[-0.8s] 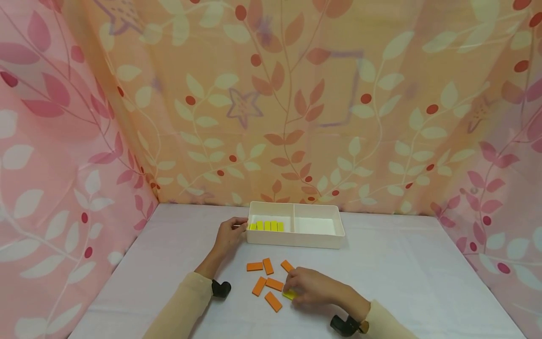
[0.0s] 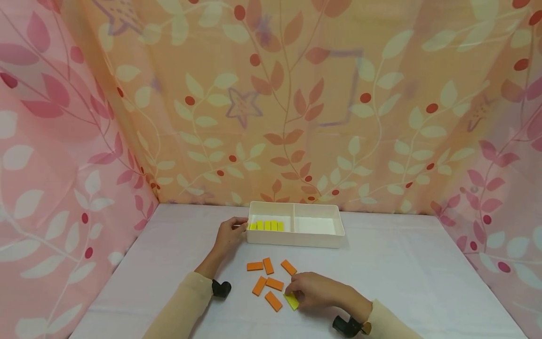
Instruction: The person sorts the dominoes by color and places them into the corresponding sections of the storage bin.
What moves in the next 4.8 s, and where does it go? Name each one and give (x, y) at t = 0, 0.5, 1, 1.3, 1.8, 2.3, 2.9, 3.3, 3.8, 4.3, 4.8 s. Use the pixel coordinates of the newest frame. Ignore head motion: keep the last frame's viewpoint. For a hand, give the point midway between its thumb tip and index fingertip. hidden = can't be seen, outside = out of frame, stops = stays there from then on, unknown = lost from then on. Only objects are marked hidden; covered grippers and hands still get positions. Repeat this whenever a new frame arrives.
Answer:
yellow domino: (291, 300) (291, 300) (290, 300) (290, 300) (290, 300) (291, 300) (295, 278) (293, 263) (294, 242) (292, 229) (293, 220)
right hand: (290, 305) (290, 306) (287, 307) (287, 307) (287, 307) (287, 307) (290, 284) (290, 268) (291, 248) (289, 235) (289, 223)

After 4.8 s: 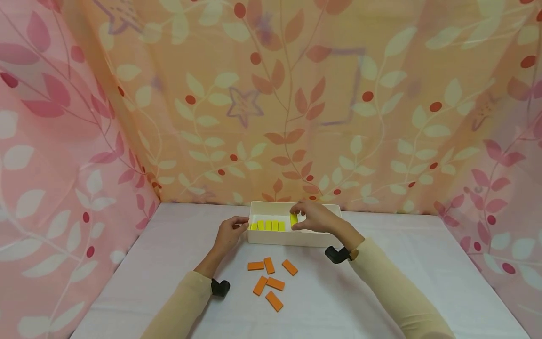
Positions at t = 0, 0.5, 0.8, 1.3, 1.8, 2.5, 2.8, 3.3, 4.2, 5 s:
yellow domino: (294, 220) (291, 214) (288, 213) (285, 213) (284, 214) (284, 218) (285, 222) (284, 226) (290, 227) (290, 227)
right hand: (290, 223) (285, 219) (283, 217) (281, 217) (280, 218) (281, 222) (282, 226) (283, 226) (284, 218) (299, 218)

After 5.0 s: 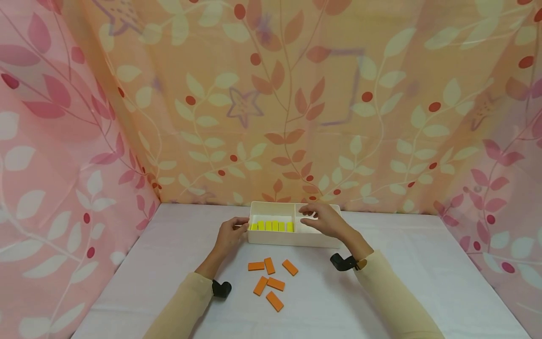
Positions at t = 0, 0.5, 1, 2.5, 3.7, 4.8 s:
left hand: (247, 223) (247, 223) (247, 223) (247, 223) (256, 233) (255, 270)
right hand: (300, 218) (314, 216) (333, 217) (345, 227) stops

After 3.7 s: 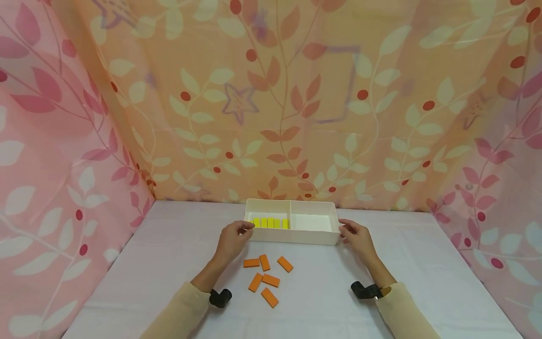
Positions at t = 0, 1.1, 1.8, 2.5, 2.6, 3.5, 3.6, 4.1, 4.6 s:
orange domino: (252, 263) (253, 263) (249, 266) (248, 266) (248, 265) (251, 260) (252, 259) (258, 249) (262, 234)
left hand: (251, 230) (250, 267) (248, 271) (248, 271) (248, 271) (252, 265) (253, 264) (257, 254) (263, 237)

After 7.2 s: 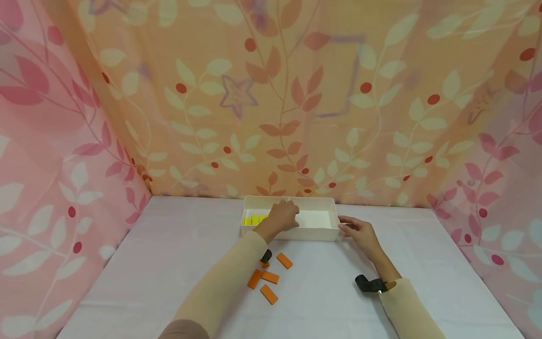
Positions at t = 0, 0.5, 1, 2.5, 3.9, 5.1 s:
left hand: (297, 221) (292, 214) (287, 222) (285, 265) (285, 271) (284, 271)

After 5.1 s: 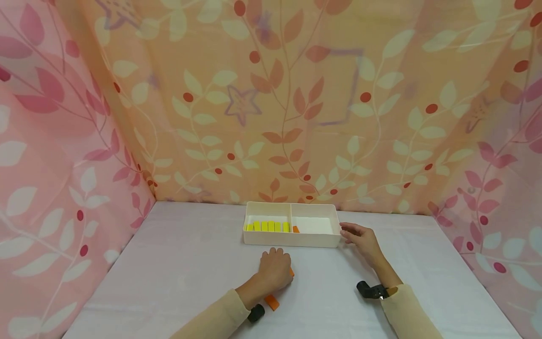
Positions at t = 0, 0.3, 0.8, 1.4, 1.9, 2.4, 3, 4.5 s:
orange domino: (291, 271) (291, 272) (290, 271) (291, 268) (291, 264) (292, 261) (293, 256) (288, 240)
left hand: (286, 276) (285, 276) (287, 275) (291, 271) (292, 267) (293, 265) (293, 260) (289, 242)

